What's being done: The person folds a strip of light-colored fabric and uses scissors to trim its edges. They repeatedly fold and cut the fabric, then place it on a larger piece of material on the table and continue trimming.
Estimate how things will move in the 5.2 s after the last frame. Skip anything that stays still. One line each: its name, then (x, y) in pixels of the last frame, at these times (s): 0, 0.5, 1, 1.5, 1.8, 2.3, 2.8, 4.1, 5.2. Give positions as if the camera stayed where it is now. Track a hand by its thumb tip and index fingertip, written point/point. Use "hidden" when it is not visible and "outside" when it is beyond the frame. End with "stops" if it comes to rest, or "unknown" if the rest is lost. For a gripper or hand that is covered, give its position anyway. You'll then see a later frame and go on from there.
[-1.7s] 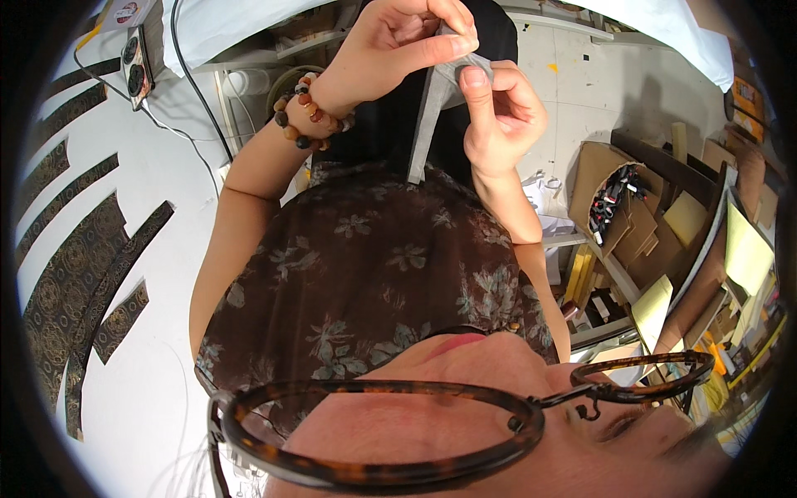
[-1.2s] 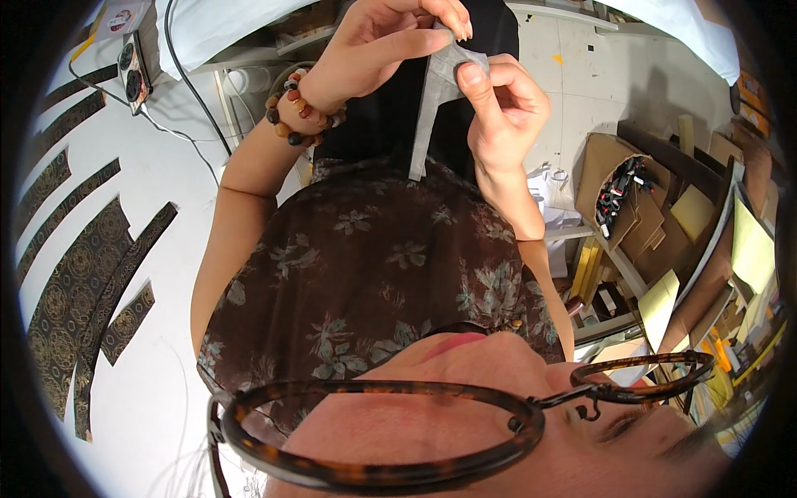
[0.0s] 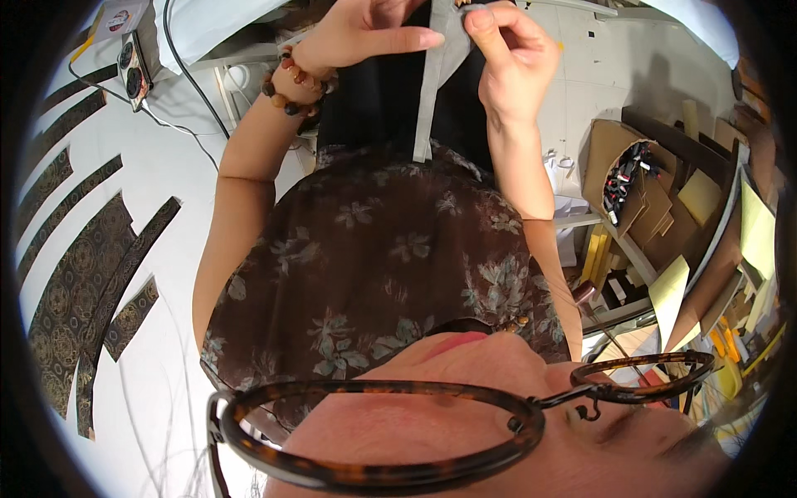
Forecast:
tan panel with gray fabric edging: (446, 40) (428, 59) (430, 85) (425, 85) (413, 89) (422, 107) (422, 74) (426, 54) (413, 48)
left hand: (434, 43)/outside (437, 37)/outside (436, 30)/outside (425, 112)/(426, 20) (405, 67)/(408, 9) (427, 119)/(417, 53) (391, 33)/outside (365, 28)/(398, 11) (386, 51)/(395, 4)
right hand: (470, 15)/(472, 21) (502, 31)/(482, 30) (449, 56)/(460, 54) (438, 62)/(443, 29) (435, 64)/(440, 52) (440, 61)/(441, 51) (434, 53)/(448, 46) (429, 55)/(431, 35) (402, 49)/(413, 17)

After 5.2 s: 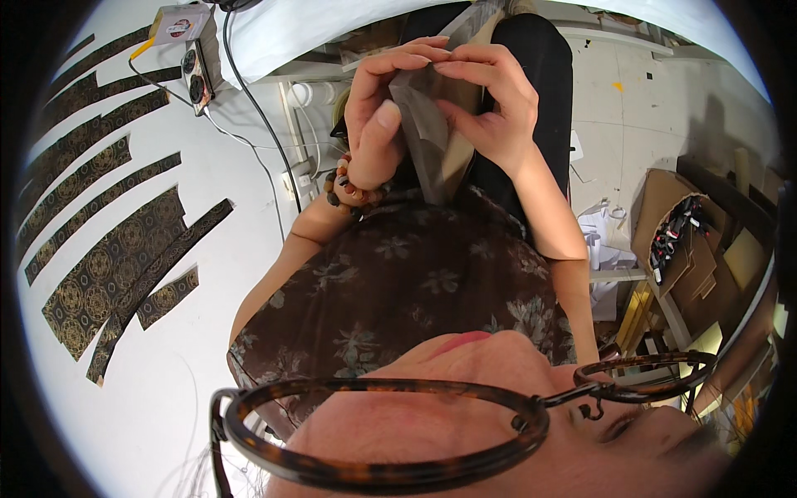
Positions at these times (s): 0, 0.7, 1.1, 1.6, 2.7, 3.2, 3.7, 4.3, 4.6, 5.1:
tan panel with gray fabric edging: (440, 106) (440, 103) (442, 102) (440, 100) (445, 100) (449, 103) (447, 107) (441, 112) (444, 132) (461, 149)
left hand: (404, 116)/(419, 58) (394, 111)/(432, 66) (396, 116)/(434, 77) (395, 119)/(425, 68) (397, 109)/(433, 76) (400, 113)/(438, 79) (405, 106)/(440, 80) (407, 84)/(439, 70) (423, 17)/(485, 33) outside/(503, 9)
right hand: (435, 99)/(441, 70) (462, 71)/(460, 65) (468, 94)/(465, 86) (453, 93)/(448, 70) (473, 109)/(468, 88) (476, 94)/(470, 85) (470, 87)/(471, 69) (434, 152)/(453, 114) (452, 92)/(450, 63) (489, 78)/(481, 58)

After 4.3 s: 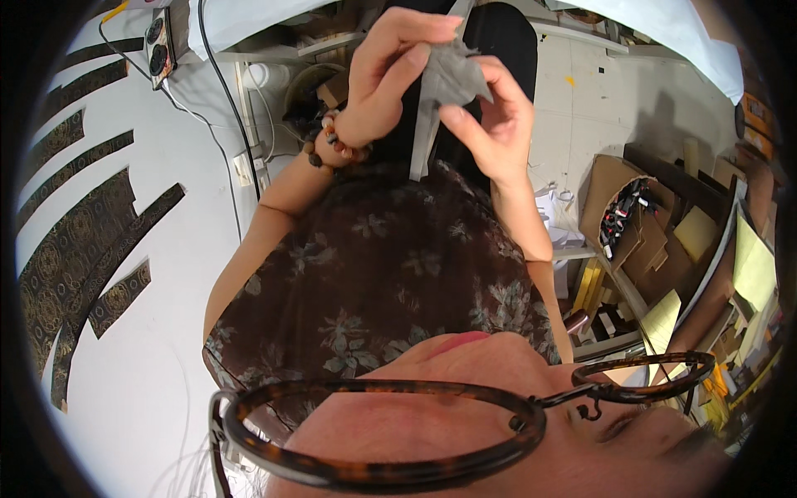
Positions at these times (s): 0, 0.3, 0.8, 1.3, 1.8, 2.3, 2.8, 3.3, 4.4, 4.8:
tan panel with gray fabric edging: (446, 75) (440, 97) (445, 120) (482, 70) (487, 76) (493, 85) (492, 67) (485, 71) (483, 85) (484, 78)
left hand: (416, 45)/(448, 36) outside/(490, 12) outside (505, 35)/(494, 40) (529, 42)/(514, 51) (532, 47)/(517, 54) (523, 31)/(521, 37) (479, 37)/(514, 28) (483, 80)/(504, 49) (484, 93)/(515, 52)
right hand: (436, 112)/(454, 79) (457, 58)/(458, 32) (497, 47)/(490, 30) (496, 74)/(512, 42) (490, 70)/(496, 70) (500, 90)/(510, 105) (494, 64)/(496, 61) (481, 77)/(488, 55) (499, 76)/(502, 79) (510, 83)/(510, 61)

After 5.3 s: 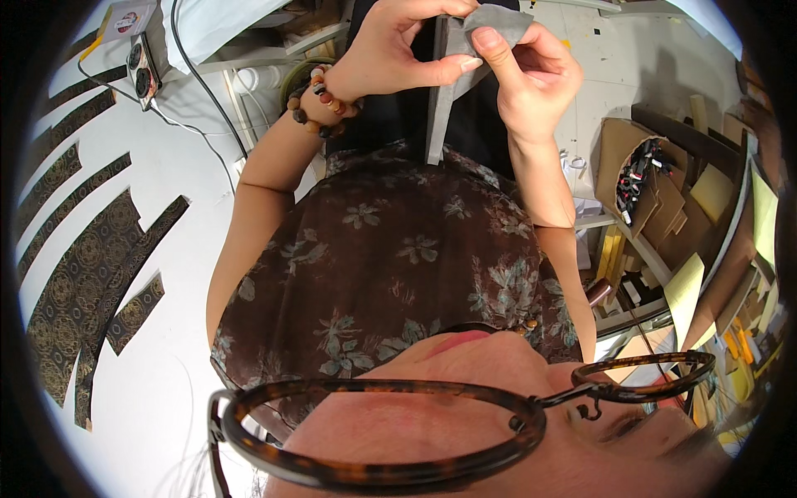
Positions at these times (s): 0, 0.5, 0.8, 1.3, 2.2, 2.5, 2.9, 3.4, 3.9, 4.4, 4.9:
tan panel with gray fabric edging: (453, 47) (455, 54) (454, 46) (452, 35) (451, 35) (449, 36) (467, 56) (451, 70) (414, 90) (414, 106) (417, 81)
left hand: (462, 67)/(476, 9) (456, 47)/(473, 14) (452, 41)/(467, 11) (446, 7)/(455, 14) (439, 0)/outside (409, 5)/outside (457, 41)/(444, 2) outside/(409, 22) outside (397, 24)/(391, 21) outside/(371, 0)
right hand: (478, 36)/(485, 38) (500, 32)/(495, 40) (504, 10)/(490, 31) (483, 11)/(495, 33) (470, 5)/(478, 13) outside/(462, 1) outside outside outside outside outside

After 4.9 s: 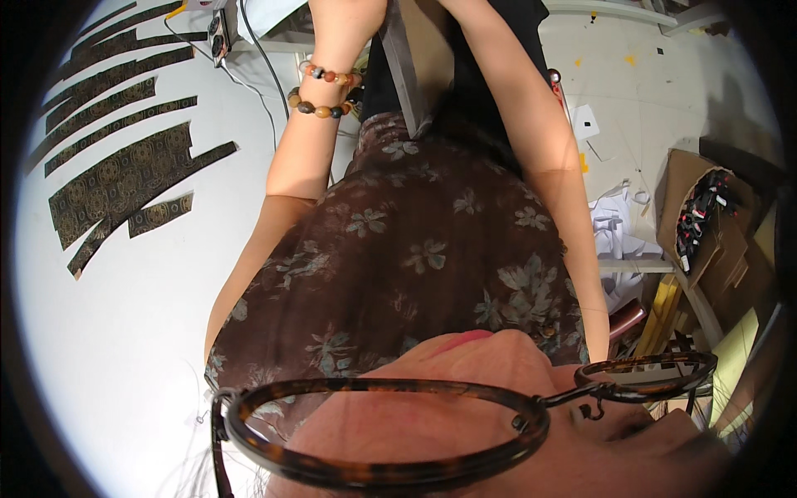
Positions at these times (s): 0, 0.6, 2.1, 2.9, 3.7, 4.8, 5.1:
tan panel with gray fabric edging: (421, 47) (402, 34) outside outside outside outside outside

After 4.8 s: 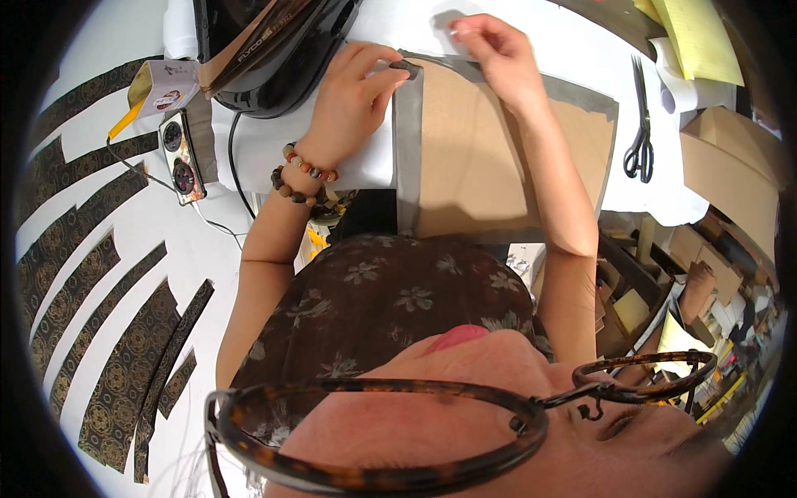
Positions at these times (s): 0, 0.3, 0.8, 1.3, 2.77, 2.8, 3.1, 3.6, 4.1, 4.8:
tan panel with gray fabric edging: (498, 152) (507, 155) (501, 160) (501, 157) (491, 156) (491, 156) (490, 156) (490, 157) (487, 158) (482, 157)
black tailor's scissors: (644, 124) (644, 124) (640, 122) (537, 149) (487, 116) (486, 116) (483, 120) (483, 117) (483, 117) (474, 113)
left hand: (394, 82)/(403, 75) (395, 72)/(399, 65) (394, 55)/(394, 53) (382, 75)/(392, 65) (403, 45)/(402, 45) (402, 45)/(402, 45) (405, 45)/(404, 44) (403, 39)/(403, 39) (400, 40)/(400, 40) (407, 35)/(403, 36)
right hand: (460, 32)/(453, 31) (652, 141)/(661, 137) (632, 150)/(646, 141) (555, 190)/(573, 164) (517, 167)/(525, 134) (517, 167)/(525, 135) (516, 167)/(526, 135) (518, 164)/(527, 132) (525, 159)/(530, 131) (531, 151)/(534, 125)

